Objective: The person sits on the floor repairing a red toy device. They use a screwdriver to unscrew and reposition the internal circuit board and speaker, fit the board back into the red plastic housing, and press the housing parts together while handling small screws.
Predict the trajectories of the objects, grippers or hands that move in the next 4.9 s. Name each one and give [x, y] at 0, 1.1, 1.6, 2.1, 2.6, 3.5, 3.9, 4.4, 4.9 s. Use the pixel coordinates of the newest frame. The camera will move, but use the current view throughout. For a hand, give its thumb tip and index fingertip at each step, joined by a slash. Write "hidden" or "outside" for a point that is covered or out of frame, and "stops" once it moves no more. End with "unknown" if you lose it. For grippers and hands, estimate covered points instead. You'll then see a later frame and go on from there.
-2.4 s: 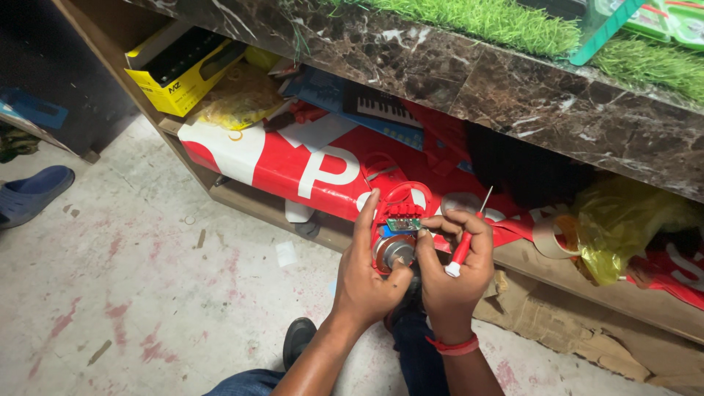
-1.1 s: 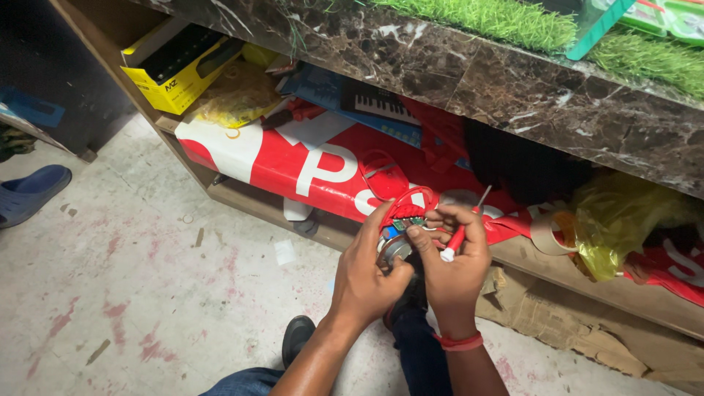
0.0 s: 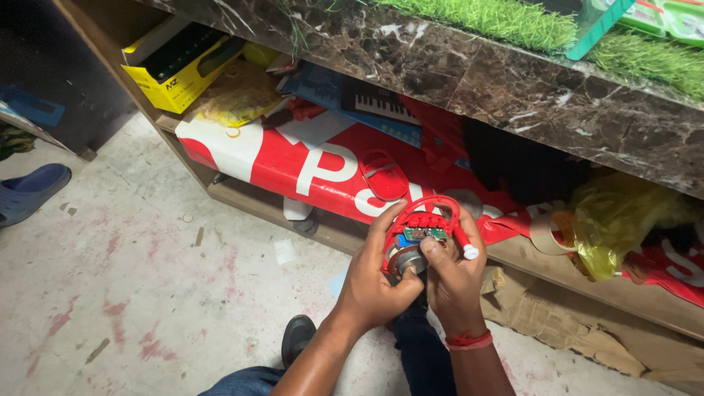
right hand: [426, 241]/[437, 204] [427, 237]/[437, 212] [425, 236]/[435, 213] [425, 236]/[433, 213] [437, 231]/[434, 204] [440, 230]/[436, 214] [419, 239]/[431, 208] [417, 242]/[437, 210] [430, 238]/[433, 203]

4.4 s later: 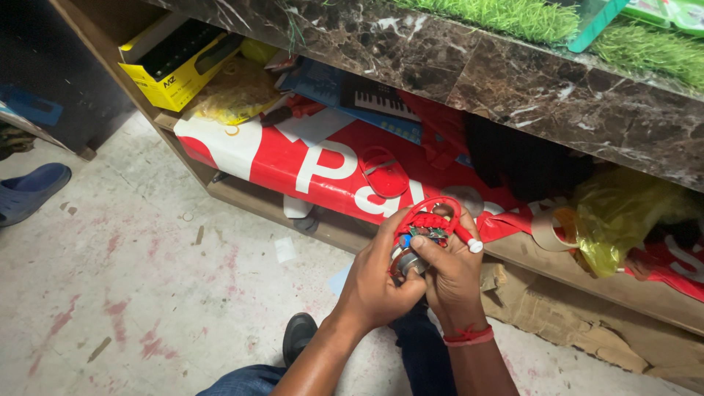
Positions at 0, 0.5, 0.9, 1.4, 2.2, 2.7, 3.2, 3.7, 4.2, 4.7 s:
red toy speaker housing with electronics: [420, 240] [415, 234] [415, 234] [419, 237] [423, 243] [426, 242] [424, 244] [422, 244] [421, 244] [407, 233]
red screwdriver with white cap: [462, 233] [458, 231] [458, 235] [462, 236] [469, 238] [472, 238] [472, 239] [472, 240] [472, 241] [482, 231]
left hand: [412, 271]/[405, 205] [410, 264]/[400, 201] [409, 266]/[400, 202] [411, 270]/[403, 203] [414, 275]/[414, 205] [415, 275]/[427, 231] [415, 278]/[435, 243] [413, 279]/[436, 242] [413, 278]/[434, 241] [399, 266]/[413, 229]
right hand: [417, 240]/[437, 207] [430, 235]/[434, 200] [440, 227]/[441, 204] [456, 227]/[444, 208] [447, 221]/[448, 213] [447, 220]/[449, 215] [447, 220]/[448, 216] [445, 221]/[447, 217] [446, 222]/[445, 221] [457, 231]/[465, 199]

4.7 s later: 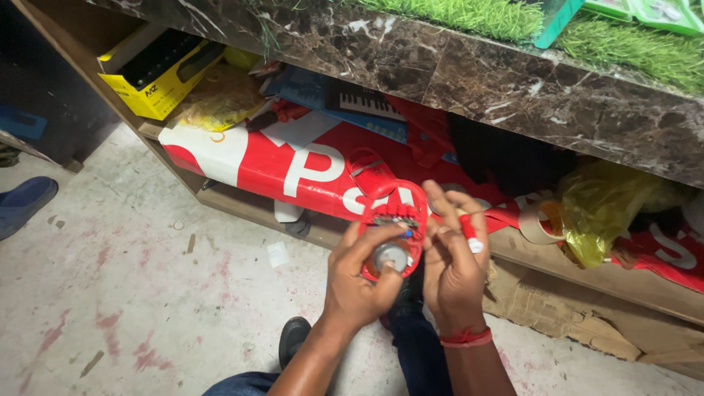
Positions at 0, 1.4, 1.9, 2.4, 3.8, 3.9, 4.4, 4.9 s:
red toy speaker housing with electronics: [394, 232] [391, 235] [393, 237] [381, 222] [403, 234] stops
red screwdriver with white cap: [468, 228] [461, 231] [457, 231] [468, 229] [448, 232] [448, 232] [446, 232] [443, 234]
left hand: [386, 266]/[399, 228] [361, 247]/[387, 211] [366, 251]/[388, 213] [374, 249]/[385, 206] [398, 263]/[406, 220] [397, 264]/[396, 205] [396, 265]/[366, 191] [396, 264]/[370, 194]
right hand: [443, 228]/[450, 196] [424, 248]/[447, 200] [423, 248]/[447, 206] [438, 229]/[454, 200] [420, 228]/[426, 208] [421, 227]/[425, 208] [421, 226]/[427, 211] [419, 225]/[422, 214]

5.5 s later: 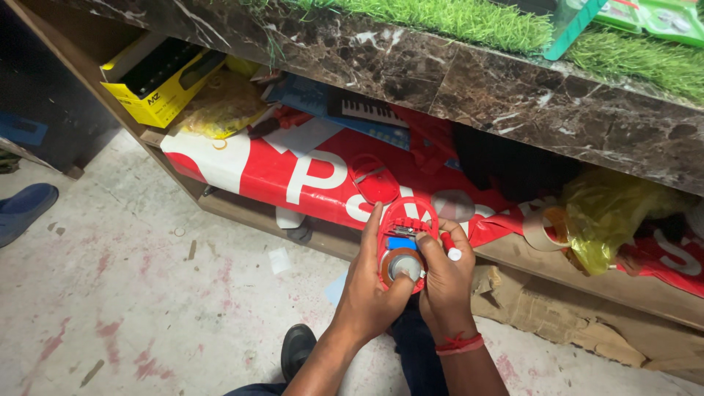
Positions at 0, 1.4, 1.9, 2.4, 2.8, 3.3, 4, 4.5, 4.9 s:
red toy speaker housing with electronics: [406, 244] [409, 243] [411, 242] [399, 248] [395, 249] [393, 254] [390, 253] [394, 260] [396, 266]
left hand: [401, 275]/[376, 202] [387, 257]/[396, 219] [422, 284]/[389, 206] [393, 245]/[401, 227] [396, 243]/[403, 228] [391, 241]/[401, 233] [388, 240]/[397, 228] [384, 239]/[404, 234] [388, 246]/[408, 232]
right hand: [424, 233]/[426, 220] [427, 231]/[432, 221] [431, 229]/[436, 221] [412, 240]/[422, 225] [408, 242]/[417, 226] [406, 242]/[409, 224] [414, 238]/[410, 218] [437, 243]/[429, 213] [437, 252]/[437, 213]

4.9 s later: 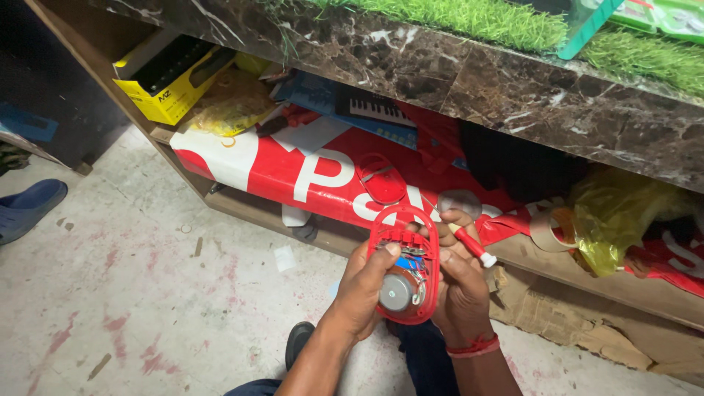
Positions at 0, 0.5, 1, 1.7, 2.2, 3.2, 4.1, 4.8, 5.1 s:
red toy speaker housing with electronics: [404, 264] [408, 260] [408, 257] [408, 257] [397, 251] [398, 253] [396, 253] [396, 262] [399, 273]
red screwdriver with white cap: [466, 240] [456, 233] [446, 234] [444, 234] [446, 239] [457, 239] [458, 240] [458, 242] [461, 246]
left hand: [395, 244]/[415, 230] [419, 265]/[410, 235] [418, 261]/[412, 238] [417, 261]/[411, 235] [403, 249]/[404, 228] [393, 253]/[402, 230] [402, 253]/[402, 234] [398, 254]/[408, 236] [396, 264]/[412, 240]
right hand: [445, 251]/[445, 212] [451, 237]/[435, 210] [436, 236]/[417, 226] [437, 236]/[415, 226] [431, 246]/[419, 214] [425, 249]/[429, 220] [421, 246]/[428, 221] [445, 252]/[434, 222] [438, 264]/[435, 224]

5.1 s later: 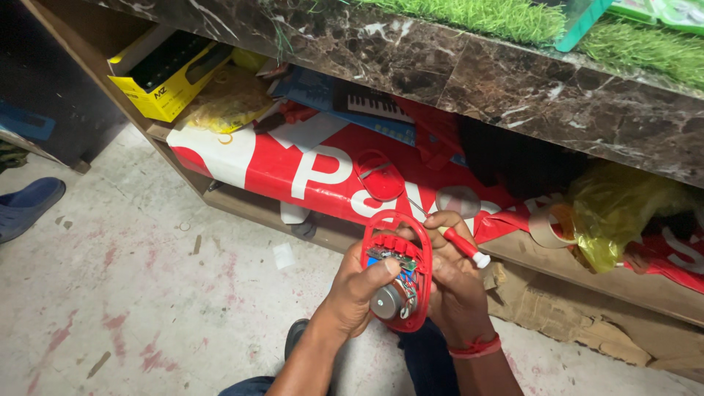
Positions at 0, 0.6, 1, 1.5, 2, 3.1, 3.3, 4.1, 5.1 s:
red toy speaker housing with electronics: [397, 270] [398, 270] [396, 263] [385, 246] [382, 248] [392, 248] [392, 248] [385, 246] [355, 238]
red screwdriver with white cap: [459, 242] [458, 244] [454, 240] [452, 236] [442, 236] [449, 237] [449, 237] [456, 237] [465, 232]
left hand: [393, 261]/[410, 237] [394, 262]/[413, 238] [396, 256]/[408, 232] [389, 235]/[396, 227] [385, 231]/[394, 232] [378, 230]/[396, 231] [378, 233]/[395, 234] [360, 224]/[393, 228] [322, 221]/[352, 217]
right hand: [435, 261]/[433, 221] [437, 261]/[433, 224] [438, 250]/[429, 219] [426, 238]/[425, 213] [420, 232]/[420, 220] [416, 232]/[426, 219] [417, 232]/[427, 218] [436, 223]/[433, 221] [452, 218]/[447, 216]

